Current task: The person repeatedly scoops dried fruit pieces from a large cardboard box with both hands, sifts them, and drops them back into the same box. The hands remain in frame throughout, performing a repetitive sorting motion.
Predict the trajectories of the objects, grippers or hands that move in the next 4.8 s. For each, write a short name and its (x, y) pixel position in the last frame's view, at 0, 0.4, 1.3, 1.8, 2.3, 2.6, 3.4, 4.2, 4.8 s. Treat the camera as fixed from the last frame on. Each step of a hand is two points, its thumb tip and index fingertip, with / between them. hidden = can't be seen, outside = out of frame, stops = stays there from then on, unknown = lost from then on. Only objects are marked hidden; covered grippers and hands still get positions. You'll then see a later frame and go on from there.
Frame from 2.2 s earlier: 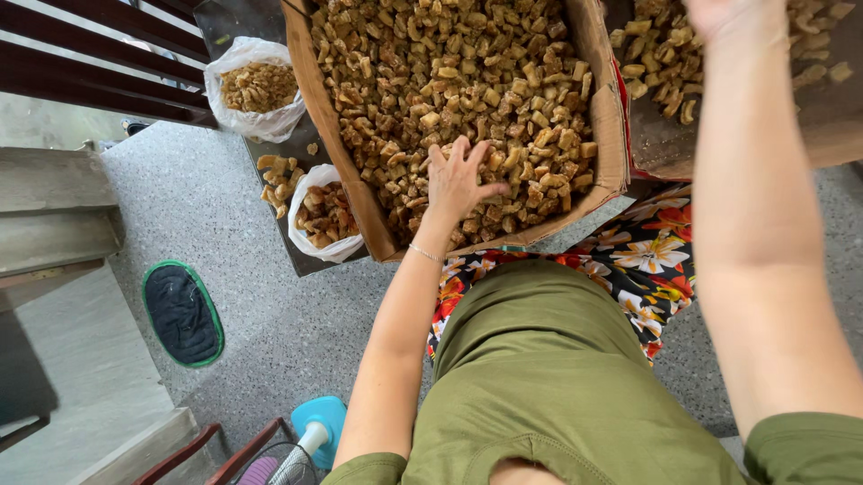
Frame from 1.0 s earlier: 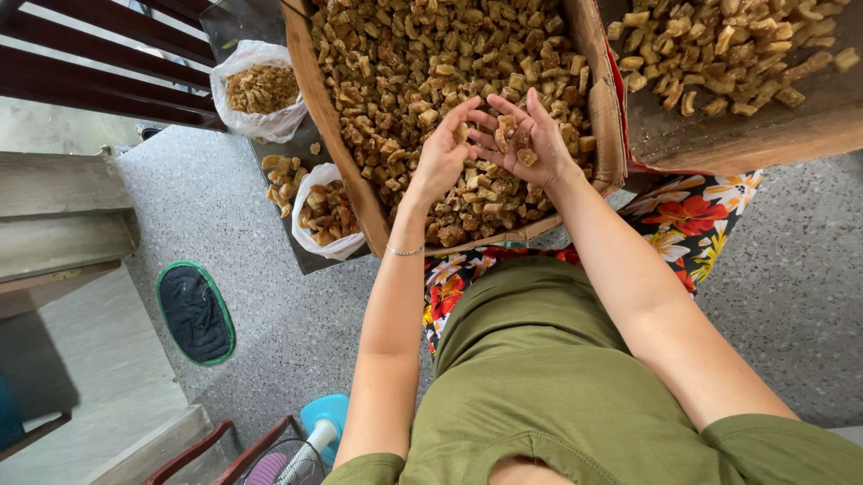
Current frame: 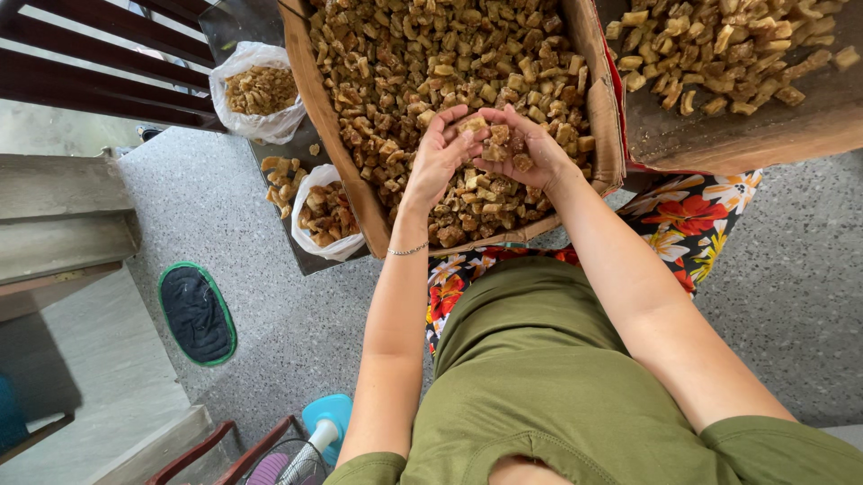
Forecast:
handful of golden dried fruit pieces: (496, 141) (501, 143) (529, 123) (527, 122) (526, 122) (526, 121) (526, 123) (526, 124) (518, 119)
left hand: (465, 128)/(465, 109) (483, 127)/(481, 105) (448, 161)/(453, 152) (460, 181)/(467, 169) (466, 165)/(458, 157) (491, 189)/(492, 175) (457, 177)/(455, 170) (444, 154)/(459, 132) (495, 131)/(496, 105)
right hand: (511, 106)/(481, 115) (526, 95)/(483, 108) (560, 79)/(529, 80) (557, 80)/(528, 80) (555, 80)/(527, 81) (554, 80)/(528, 80) (542, 83)/(517, 87) (543, 84)/(520, 88) (551, 80)/(511, 88)

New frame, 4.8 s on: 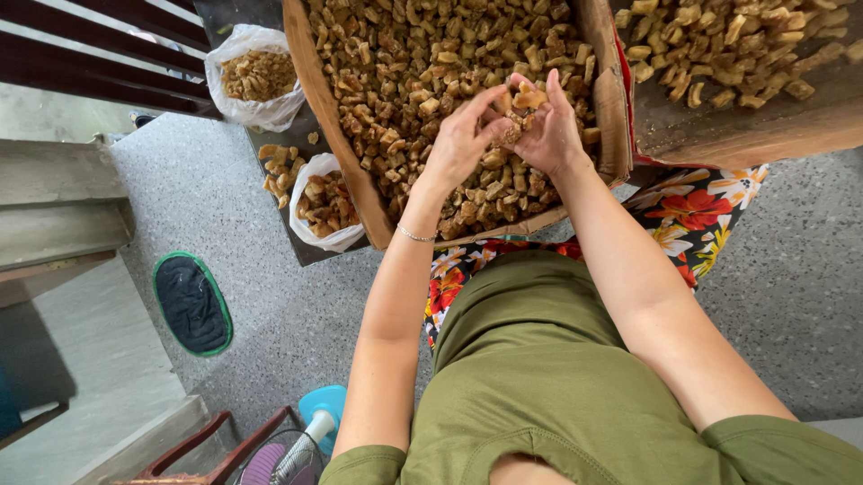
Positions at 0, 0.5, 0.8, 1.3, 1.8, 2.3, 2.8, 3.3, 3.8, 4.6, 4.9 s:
handful of golden dried fruit pieces: (520, 110) (535, 106) (538, 106) (521, 110) (540, 101) (537, 102) (521, 113) (654, 15) hidden hidden hidden
left hand: (498, 122)/(498, 96) (500, 161)/(497, 128) (456, 152)/(461, 140) (486, 112)/(497, 91) (483, 157)/(498, 132) (489, 152)/(497, 133) (483, 115)/(478, 83) (530, 179)/(531, 146) (539, 179)/(561, 156) (481, 108)/(485, 97) (409, 108)/(437, 130)
right hand: (555, 71)/(514, 79) (561, 72)/(535, 70) (564, 73)/(540, 65) (545, 79)/(515, 75) (569, 64)/(545, 59) (563, 67)/(535, 63) (547, 77)/(514, 78) outside unknown

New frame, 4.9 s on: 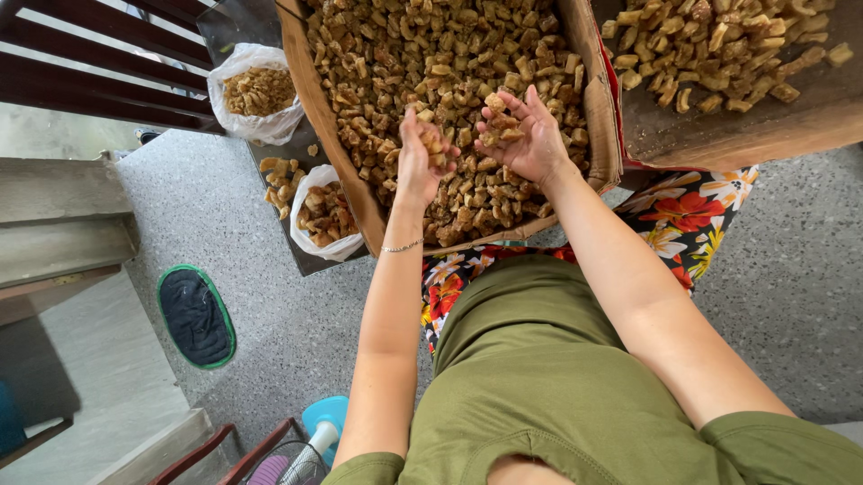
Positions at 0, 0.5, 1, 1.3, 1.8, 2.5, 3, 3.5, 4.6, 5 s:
handful of golden dried fruit pieces: (498, 125) (509, 130) (495, 143) (478, 149) (484, 148) (496, 146) (500, 137) (526, 110) (519, 115) (506, 128)
left hand: (407, 116)/(435, 136) (417, 142)/(435, 137) (423, 138)/(457, 156) (457, 139)/(479, 149) (452, 134)/(473, 149) (494, 168)/(502, 121) (459, 144)/(453, 114) (456, 138)/(455, 108) (470, 188)/(482, 165) (459, 154)/(457, 132)
right hand: (536, 87)/(501, 94) (518, 99)/(501, 90) (509, 103)/(490, 118) (503, 107)/(471, 123) (516, 97)/(476, 117) (521, 93)/(475, 119) (523, 93)/(482, 101) (561, 72)/(526, 83) (567, 82)/(524, 81) (553, 85)/(500, 90)

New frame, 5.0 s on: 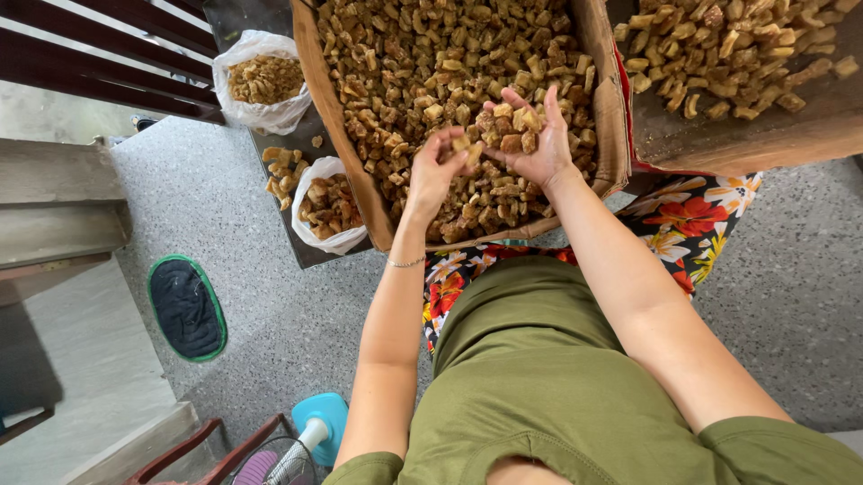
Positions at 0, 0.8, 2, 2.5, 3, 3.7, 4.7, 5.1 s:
handful of golden dried fruit pieces: (511, 128) (507, 138) (516, 130) (638, 35) hidden hidden hidden hidden
handful of golden dried fruit pieces: hidden hidden hidden hidden hidden (482, 146) (518, 124) (538, 115)
left hand: (464, 152)/(462, 131) (489, 129)/(489, 107) (457, 151)/(445, 118) (459, 170)/(435, 134) (453, 183)/(442, 173) (457, 109)/(470, 114) (469, 151)/(473, 138) (493, 203)/(494, 183)
right hand: (559, 86)/(507, 89) (531, 94)/(492, 108) (557, 87)/(509, 101) outside/(620, 24) unknown

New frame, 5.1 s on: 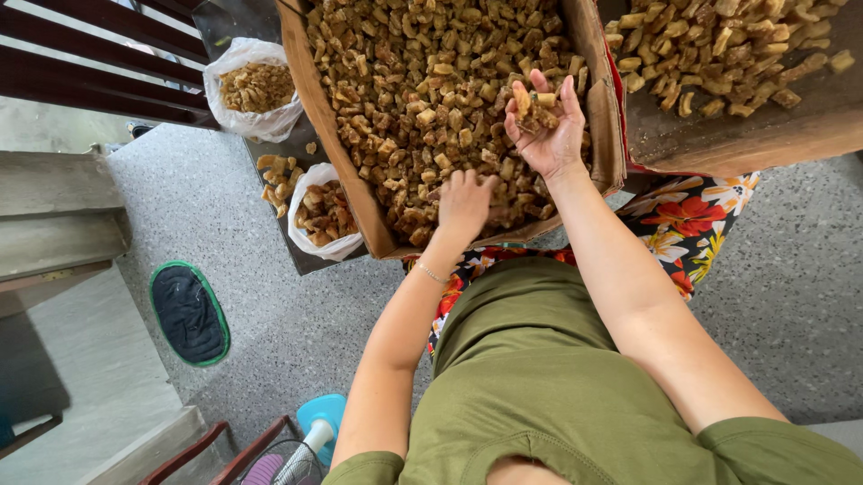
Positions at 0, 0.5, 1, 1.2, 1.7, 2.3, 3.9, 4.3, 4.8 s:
handful of golden dried fruit pieces: (537, 110) (512, 112) (499, 130) (500, 138) (503, 139) (496, 135) hidden hidden hidden
left hand: (492, 200)/(493, 179) (450, 162)/(454, 139) (475, 143)/(479, 106) (483, 132)/(487, 106) (484, 130)/(493, 103) (463, 134)/(468, 87) (466, 186)/(458, 165) (469, 144)/(471, 124) (451, 110)/(466, 102)
right hand: (572, 77)/(538, 74) (551, 79)/(512, 77) (537, 88)/(489, 89) (533, 90)/(480, 96) (510, 104)/(485, 107) (514, 101)/(486, 104) outside (509, 100)/(482, 109) (522, 95)/(487, 101)

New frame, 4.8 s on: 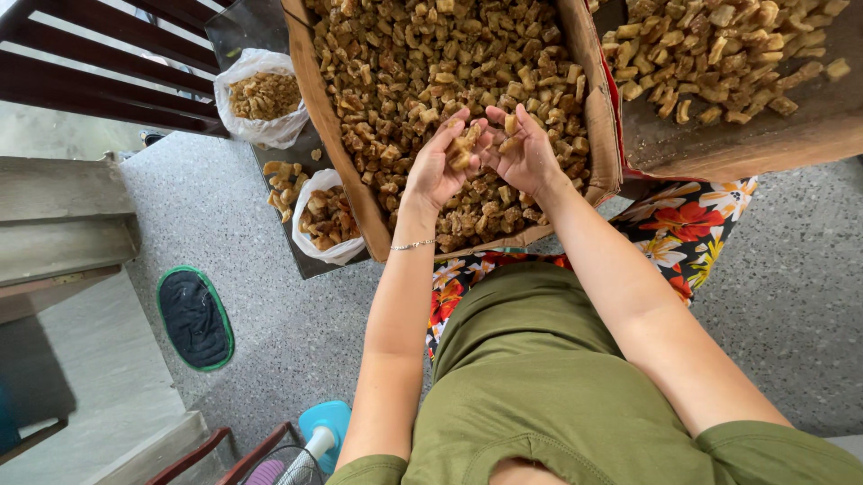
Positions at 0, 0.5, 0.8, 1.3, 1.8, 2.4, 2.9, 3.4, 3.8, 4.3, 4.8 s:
handful of golden dried fruit pieces: (484, 143) (501, 138) (499, 136) (506, 139) (503, 142) (506, 139) hidden hidden hidden hidden hidden
handful of golden dried fruit pieces: hidden hidden hidden hidden hidden hidden hidden hidden (465, 158) (487, 143) (500, 144)
left hand: (454, 118)/(468, 110) (487, 110)/(498, 111) (474, 113)/(482, 99) (443, 130)/(456, 116) (477, 120)/(475, 97) (460, 163)/(454, 137) (496, 192)/(475, 155) (487, 200)/(476, 173) (479, 166)/(469, 147) (468, 163)/(481, 116) (463, 142)/(464, 126)
right hand: (524, 103)/(489, 109) (511, 109)/(482, 125) (513, 110)/(480, 117) (519, 112)/(493, 101) (519, 107)/(485, 111) (513, 111)/(492, 103) unknown

